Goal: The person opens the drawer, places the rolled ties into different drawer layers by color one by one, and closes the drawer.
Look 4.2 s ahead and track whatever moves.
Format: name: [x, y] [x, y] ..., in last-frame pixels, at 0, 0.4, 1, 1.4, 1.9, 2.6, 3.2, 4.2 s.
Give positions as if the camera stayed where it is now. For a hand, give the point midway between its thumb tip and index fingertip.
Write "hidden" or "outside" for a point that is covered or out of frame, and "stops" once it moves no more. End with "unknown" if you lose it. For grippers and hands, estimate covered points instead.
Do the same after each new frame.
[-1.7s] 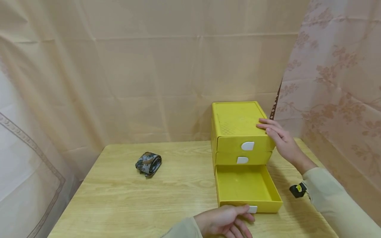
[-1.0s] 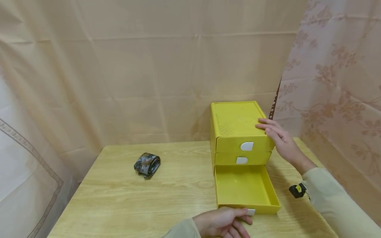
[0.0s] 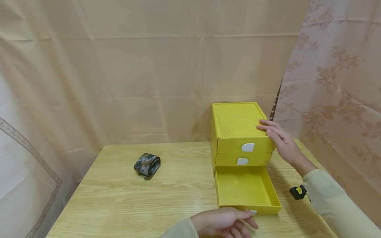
left hand: [256, 222] [245, 212] [204, 174] [181, 158] [159, 151] [149, 150] [148, 155] [149, 157]

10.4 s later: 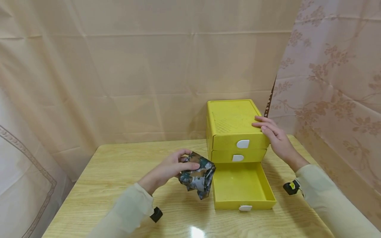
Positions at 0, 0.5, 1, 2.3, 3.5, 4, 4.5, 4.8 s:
rolled camouflage tie: [198, 174] [211, 176] [226, 180] [241, 183] [241, 185] [243, 187] stops
left hand: [197, 160] [210, 161] [222, 165] [237, 171] [235, 173] [241, 179] [241, 185] [242, 190]

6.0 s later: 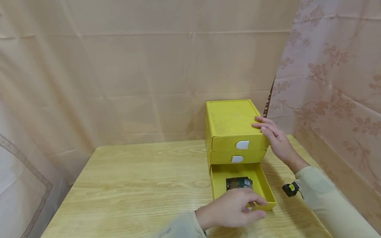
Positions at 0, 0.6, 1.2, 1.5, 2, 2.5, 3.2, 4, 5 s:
yellow plastic drawer with white handle: [255, 189] [255, 189] [245, 202] [246, 202] [246, 201] [245, 195] [241, 186] [236, 169] [237, 171]
left hand: [267, 209] [250, 222] [252, 217] [252, 215] [252, 213] [251, 207] [247, 195] [240, 175] [241, 175]

